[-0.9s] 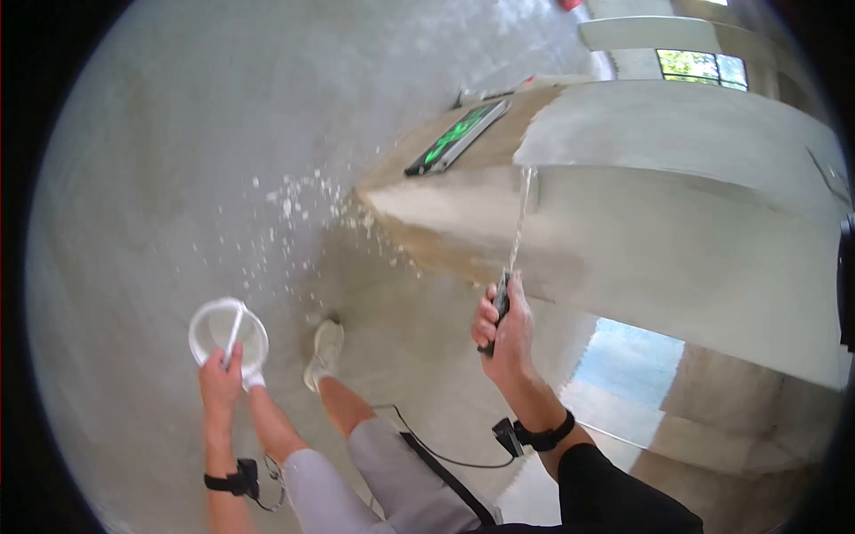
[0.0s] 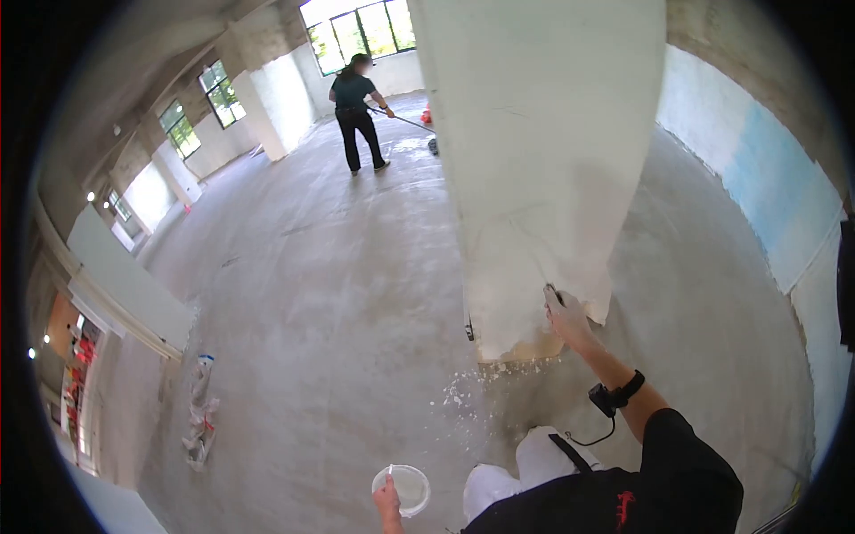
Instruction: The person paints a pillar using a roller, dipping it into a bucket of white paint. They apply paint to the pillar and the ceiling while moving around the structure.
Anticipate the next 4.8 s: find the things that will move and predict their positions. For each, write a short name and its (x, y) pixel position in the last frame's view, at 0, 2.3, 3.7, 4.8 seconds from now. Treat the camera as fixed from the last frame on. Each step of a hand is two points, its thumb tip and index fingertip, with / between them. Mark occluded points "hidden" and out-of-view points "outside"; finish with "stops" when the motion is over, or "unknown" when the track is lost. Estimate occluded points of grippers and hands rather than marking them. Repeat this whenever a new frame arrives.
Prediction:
small paint roller with black handle: (545, 267) (460, 130) (435, 175) (466, 308)
left hand: (388, 475)/(395, 495) (378, 463)/(385, 478) (384, 468)/(389, 479) (383, 486)/(388, 500)
right hand: (548, 289)/(550, 308) (452, 160)/(450, 189) (433, 193)/(432, 220) (471, 327)/(467, 344)

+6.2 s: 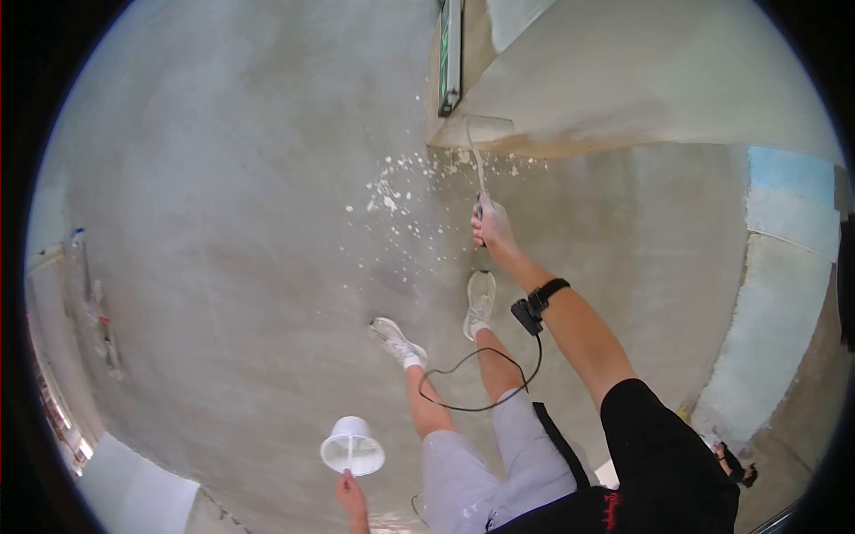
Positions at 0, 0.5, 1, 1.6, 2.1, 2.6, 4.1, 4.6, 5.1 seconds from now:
small paint roller with black handle: (480, 171) (456, 176) (584, 186) (501, 180) (491, 180) (477, 177) (441, 177) (469, 167) (443, 169)
white plastic paint bucket: (353, 449) (343, 432) (351, 398) (349, 395) (344, 390) (346, 374) (345, 374) (344, 364) (342, 367)
left hand: (346, 472)/(354, 485) (339, 460)/(345, 473) (341, 433)/(348, 447) (342, 425)/(347, 439) (334, 420)/(340, 432) (338, 406)/(343, 420) (342, 401)/(347, 416) stops
right hand: (482, 192)/(477, 213) (461, 189)/(457, 205) (592, 207)/(575, 230) (507, 194)/(500, 212) (498, 194)/(493, 211) (486, 193)/(481, 210) (452, 188)/(448, 207) (485, 186)/(475, 214) (458, 181)/(452, 207)

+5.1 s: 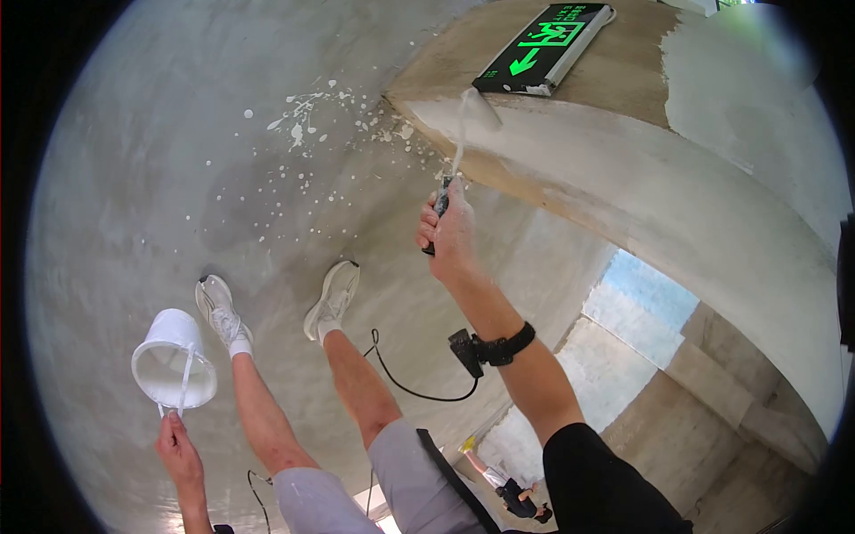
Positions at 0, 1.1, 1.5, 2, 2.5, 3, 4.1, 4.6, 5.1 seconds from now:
small paint roller with black handle: (458, 154) (540, 200) (429, 151) (391, 141) (410, 133) (385, 131) (363, 112) (436, 131) (351, 112)
white plastic paint bucket: (174, 362) (175, 378) (167, 381) (174, 375) (176, 363) (171, 366) (149, 356) (148, 350) (151, 357)
left hand: (170, 414)/(178, 433) (171, 426)/(179, 442) (164, 425)/(172, 441) (169, 418)/(178, 435) (172, 416)/(180, 433) (167, 409)/(175, 425) (148, 397)/(155, 415) (145, 406)/(153, 424) (146, 399)/(152, 417)
right hand: (464, 180)/(437, 204) (538, 225)/(505, 249) (428, 169)/(408, 191) (394, 154)/(378, 177) (408, 149)/(388, 173) (381, 141)/(364, 164) (367, 123)/(350, 142) (445, 147)/(423, 176) (354, 120)/(338, 137)

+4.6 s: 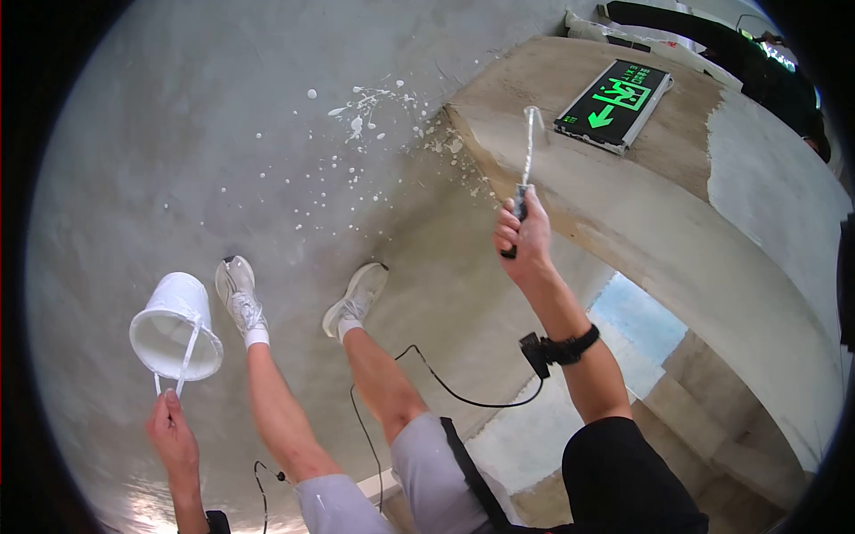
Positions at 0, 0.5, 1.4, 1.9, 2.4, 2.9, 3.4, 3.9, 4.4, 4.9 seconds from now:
small paint roller with black handle: (528, 167) (422, 120) (633, 241) (742, 346) (762, 451) hidden hidden hidden (761, 405) (779, 413)
white plastic paint bucket: (176, 330) (173, 336) (204, 376) (215, 494) outside outside outside outside outside outside
left hand: (167, 394)/(172, 413) (165, 384)/(168, 404) (194, 431)/(197, 444) (202, 533)/(211, 532) unknown
right hand: (531, 183)/(511, 204) (423, 128)/(406, 141) (631, 268)/(606, 289) (731, 366)/(710, 380) (754, 456)/(739, 464) (786, 484)/(776, 488) unknown

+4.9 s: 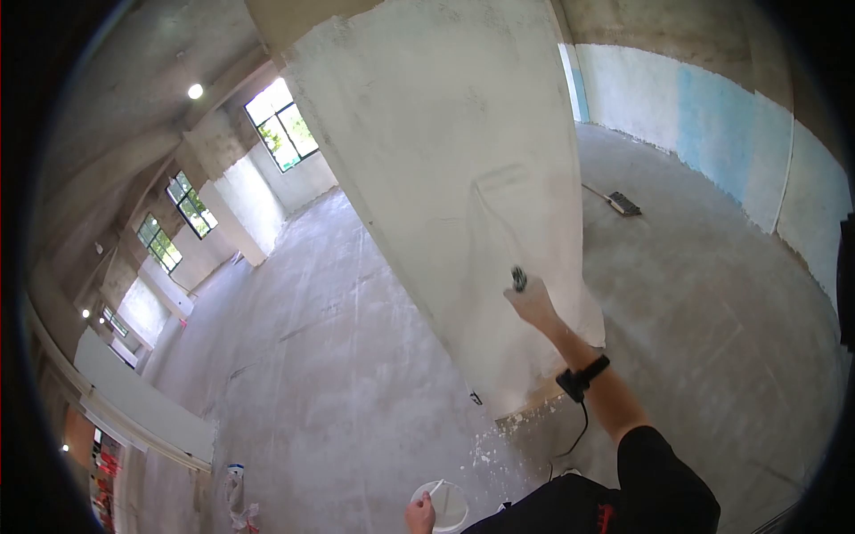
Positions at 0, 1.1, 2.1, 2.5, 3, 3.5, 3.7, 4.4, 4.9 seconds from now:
small paint roller with black handle: (508, 234) (525, 319) (539, 229) (566, 330) (565, 189) (572, 269) (572, 329) (584, 310) (583, 338)
white plastic paint bucket: (440, 507) (453, 510) (465, 496) (465, 500) (496, 482) (518, 476) stops
left hand: (426, 494)/(425, 509) (444, 498)/(441, 513) (454, 486)/(450, 502) (457, 486)/(451, 502) (484, 473)/(478, 490) (508, 465)/(501, 482) (511, 467)/(503, 486) stops
right hand: (508, 290)/(518, 296) (534, 353)/(540, 357) (546, 280)/(550, 288) (568, 358)/(570, 360) (574, 240)/(578, 244) (581, 310)/(585, 316) (584, 361)/(587, 367) (595, 340)/(591, 337) (592, 369)/(597, 370)

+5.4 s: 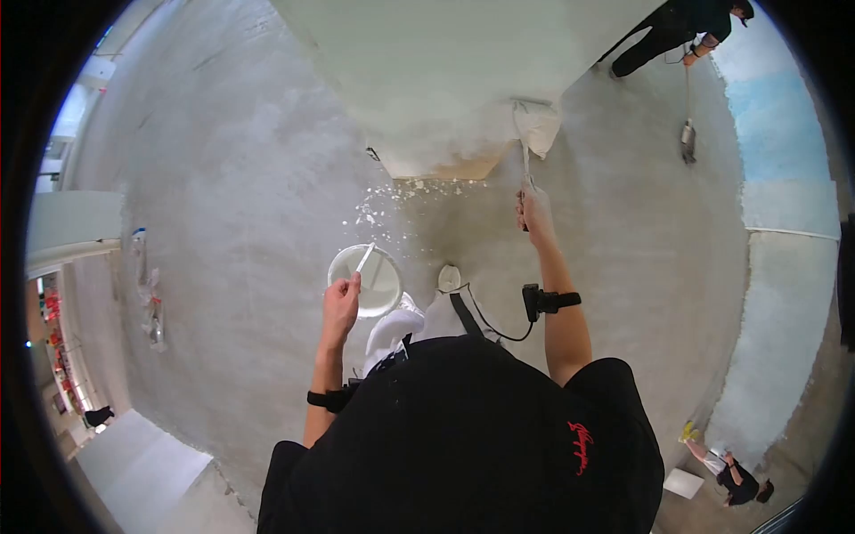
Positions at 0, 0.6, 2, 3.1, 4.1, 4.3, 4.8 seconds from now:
small paint roller with black handle: (526, 160) (508, 182) (509, 175) (508, 172) (508, 157) (485, 171) (470, 177)
white plastic paint bucket: (365, 280) (363, 284) (393, 290) (396, 281) (392, 289) stops
left hand: (357, 274)/(357, 296) (372, 289)/(366, 307) (394, 304)/(390, 316) (400, 293)/(395, 307) (396, 302)/(390, 315) stops
right hand: (524, 177)/(519, 200) (506, 200)/(507, 217) (511, 195)/(511, 209) (506, 197)/(506, 205) (500, 186)/(498, 194) (484, 191)/(484, 198) (469, 193)/(471, 203)

